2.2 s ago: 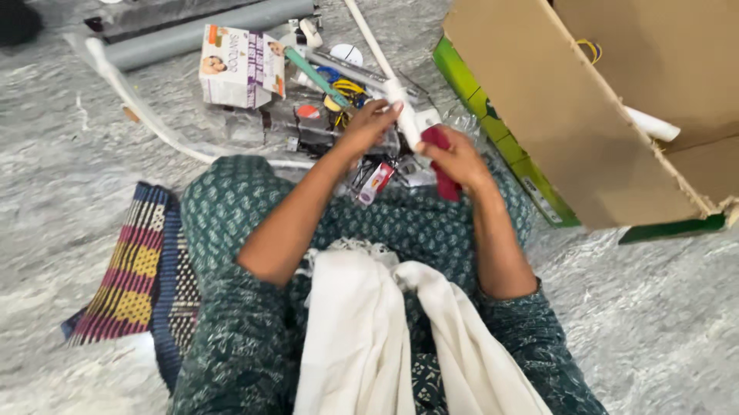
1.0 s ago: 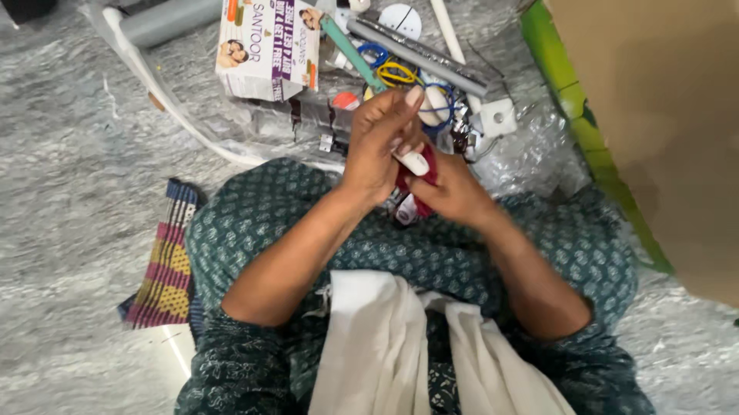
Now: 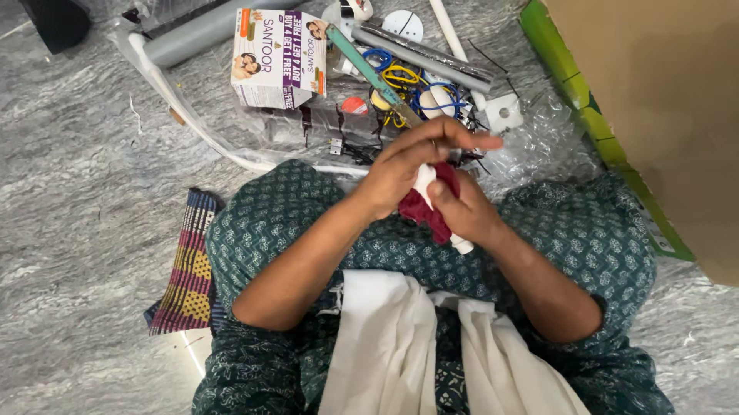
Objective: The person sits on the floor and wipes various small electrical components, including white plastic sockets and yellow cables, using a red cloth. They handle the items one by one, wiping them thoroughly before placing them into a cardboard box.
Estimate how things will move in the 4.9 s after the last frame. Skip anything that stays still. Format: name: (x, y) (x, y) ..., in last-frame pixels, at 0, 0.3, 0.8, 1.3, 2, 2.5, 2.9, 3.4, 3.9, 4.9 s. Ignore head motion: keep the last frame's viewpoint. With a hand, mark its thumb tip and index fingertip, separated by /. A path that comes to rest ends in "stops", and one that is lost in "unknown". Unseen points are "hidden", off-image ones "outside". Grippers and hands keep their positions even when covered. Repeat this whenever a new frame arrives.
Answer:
red cloth: (430, 204) (442, 184) (412, 185) (391, 173) (427, 134) (476, 137) (433, 161) (487, 132) (417, 155) (697, 94)
short white plastic pipe fitting: (436, 202) (440, 172) (392, 133) (425, 216) (341, 151) (379, 137) (341, 131) (403, 123) (376, 143) hidden
left hand: (438, 147)/(469, 141) (443, 136)/(448, 127) (341, 82)/(369, 85) (462, 249)/(434, 226) (408, 145)/(402, 142) (413, 138)/(407, 124) (396, 133)/(393, 122) (429, 105)/(432, 98) (354, 70)/(358, 87) (396, 96)/(410, 98)
right hand: (432, 180)/(423, 179) (449, 138)/(434, 136) (444, 165)/(408, 156) (430, 162)/(415, 157) (422, 137)/(425, 128) (481, 126)/(469, 120) (417, 155)/(423, 140) (484, 121)/(487, 108) (395, 170)/(405, 146) (682, 94)/(701, 71)

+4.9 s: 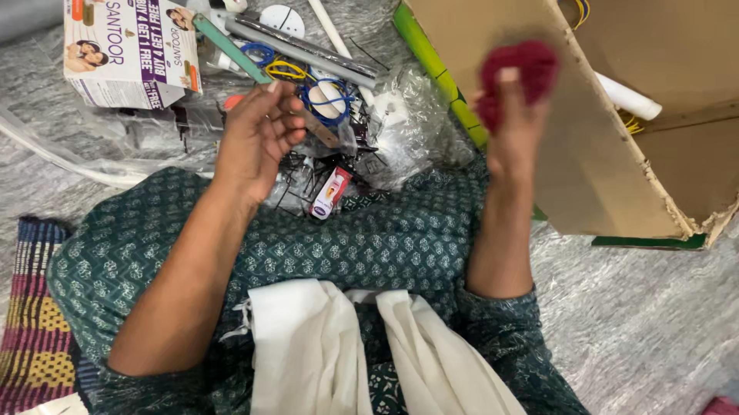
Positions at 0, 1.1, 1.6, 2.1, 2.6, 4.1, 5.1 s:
red cloth: (517, 78) (443, 134) (455, 142) (450, 102) (392, 88) (326, 50) (305, 99)
white square plate with hole: (390, 111) (390, 111) (390, 111) (390, 111) (371, 85) hidden (289, 85)
crumpled clear plastic bag: (413, 129) (387, 150) (387, 156) (424, 152) stops
left hand: (273, 87)/(288, 90) (383, 173)/(374, 137) (397, 168)/(398, 165) (395, 178)/(395, 175) (384, 162)/(386, 157) (279, 44)/(337, 30) (263, 46)/(341, 41)
right hand: (508, 78)/(517, 62) (438, 139)/(438, 122) (452, 154)/(461, 141) (447, 124)/(462, 109) (377, 103)/(405, 87) (321, 107)/(332, 48) (312, 129)/(303, 110)

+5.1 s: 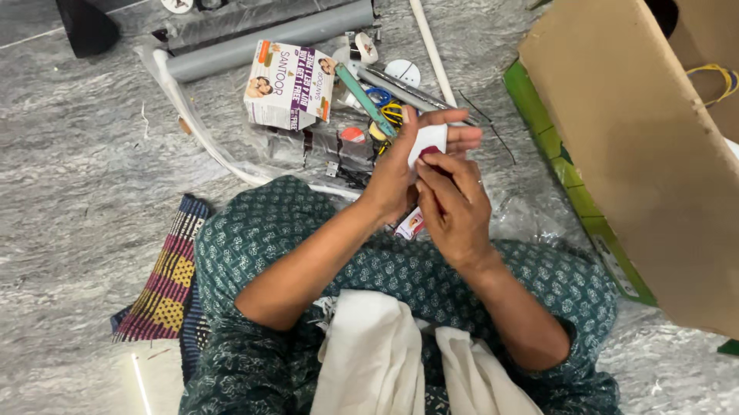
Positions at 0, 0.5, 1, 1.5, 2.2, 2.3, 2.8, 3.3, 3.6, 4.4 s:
red cloth: (428, 154) (456, 186) (435, 179) (414, 172) (414, 165) (406, 169) (417, 160) (457, 153) (397, 179) (422, 165)
white square plate with hole: (428, 143) (432, 149) (439, 148) (421, 153) (428, 147) (419, 152) (424, 149) (429, 136) (402, 135) (430, 143)
left hand: (407, 112)/(467, 115) (400, 127)/(467, 124) (395, 135)/(470, 118) (385, 118)/(467, 118) (394, 110)/(466, 114) (393, 112)/(465, 116) (396, 113)/(457, 110) (414, 117)/(429, 96) (371, 93)/(426, 91) (399, 120)/(463, 124)
right hand: (427, 178)/(425, 162) (432, 172)/(442, 166) (435, 175)/(438, 162) (426, 178)/(427, 170) (422, 171)/(424, 161) (414, 178)/(414, 169) (424, 169)/(425, 159) (433, 159)/(439, 146) (412, 196)/(402, 166) (430, 167)/(429, 159)

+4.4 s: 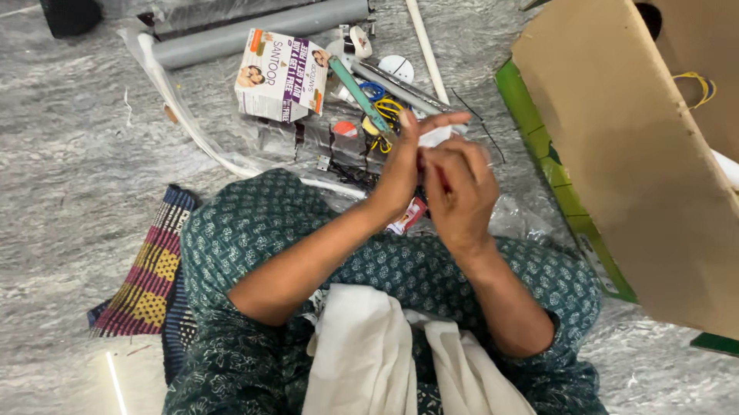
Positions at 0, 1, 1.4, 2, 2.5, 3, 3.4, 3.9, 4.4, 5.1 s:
red cloth: (423, 161) (438, 155) (417, 152) (448, 166) (625, 167) (537, 133) (527, 122) (489, 124) (422, 107) (422, 123)
white square plate with hole: (434, 138) (427, 139) (424, 139) (419, 184) (677, 108) hidden hidden hidden hidden hidden
white round plastic disc: hidden hidden hidden hidden hidden (418, 136) (416, 129) (411, 121) (436, 128) (419, 149)
left hand: (401, 114)/(465, 120) (406, 113)/(463, 122) (394, 103)/(457, 117) (422, 126)/(435, 125) (425, 131)/(429, 122) (378, 91)/(377, 92) (421, 109)/(401, 112) (412, 129)/(404, 128) (425, 139)/(430, 129) (404, 108)/(435, 109)
right hand: (430, 163)/(430, 155) (435, 150)/(439, 144) (414, 170)/(414, 162) (438, 158)/(447, 151) (699, 150)/(672, 133) (559, 121)/(557, 99) (552, 109)/(545, 98) (514, 114)/(506, 110) (450, 99)/(435, 78) (425, 153)/(424, 123)

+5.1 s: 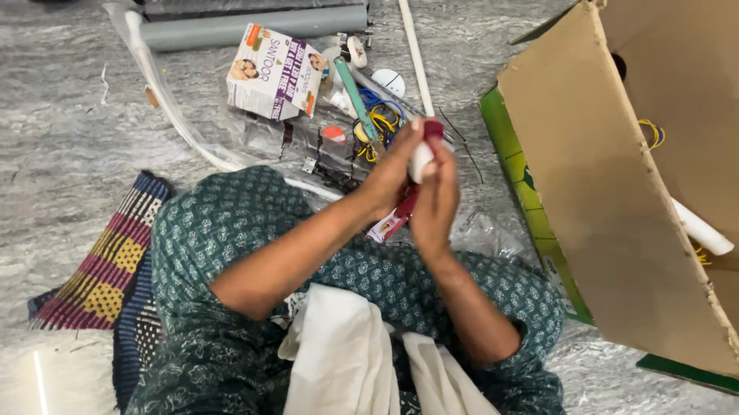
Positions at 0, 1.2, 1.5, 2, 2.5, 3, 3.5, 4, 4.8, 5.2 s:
red cloth: (430, 136) (414, 183) (405, 178) (413, 166) (409, 190) (417, 186) (413, 186) (410, 187) (420, 166) (440, 206)
white round plastic disc: (420, 161) (399, 143) (393, 138) (424, 155) (415, 168) (405, 182) (422, 168) (402, 170) (388, 149) (382, 139)
left hand: (412, 121)/(438, 126) (425, 127)/(448, 153) (394, 99)/(429, 120) (422, 126)/(451, 153) (427, 135)/(458, 153) (435, 140)/(460, 164) (448, 167)/(462, 165) (432, 133)/(452, 142) (422, 124)/(446, 156) (366, 89)/(414, 121)
right hand: (430, 164)/(431, 137) (419, 175)/(419, 155) (429, 179)/(425, 160) (400, 193)/(401, 169) (410, 194)/(415, 182) (420, 200)/(420, 185) (416, 196)/(418, 182) (400, 192)/(410, 175) (417, 180)/(421, 162) (444, 187)/(449, 178)

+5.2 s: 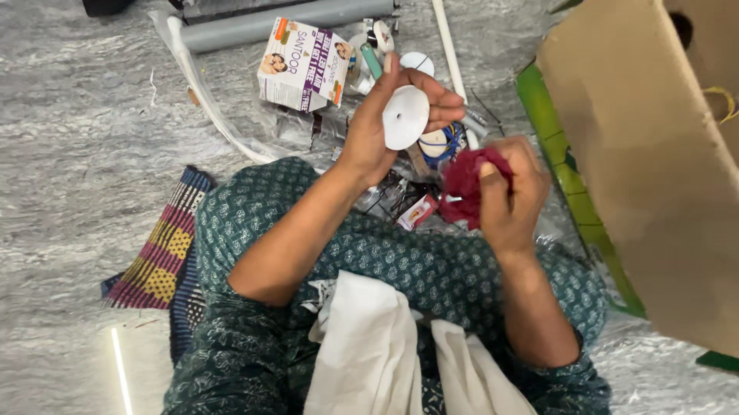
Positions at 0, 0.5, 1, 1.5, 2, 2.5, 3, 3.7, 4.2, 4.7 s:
red cloth: (468, 187) (591, 141) (696, 164) (613, 140) (445, 166) (437, 142) (474, 156) (483, 162) (496, 163) (461, 164)
white round plastic disc: (405, 118) (670, 74) hidden hidden hidden hidden hidden hidden hidden hidden
cream round plastic disc: (433, 143) (433, 143) (433, 143) (433, 143) (425, 135) (425, 133) (451, 133) (458, 128) (477, 123) (421, 137)
left hand: (387, 65)/(439, 96) (489, 305)/(525, 318) (433, 130)/(448, 136) (487, 411)/outside (467, 363)/(489, 404) (455, 407)/(457, 395) (413, 172)/(432, 171) (424, 127)/(438, 125) (420, 118)/(425, 139) (430, 126)/(449, 128)
right hand: (471, 166)/(478, 156) (630, 120)/(624, 127) outside (652, 106)/(660, 99) (426, 144)/(425, 124) (423, 145)/(437, 120) (471, 115)/(477, 111) (499, 108)/(497, 109) (524, 109)/(519, 113) (471, 118)/(475, 109)

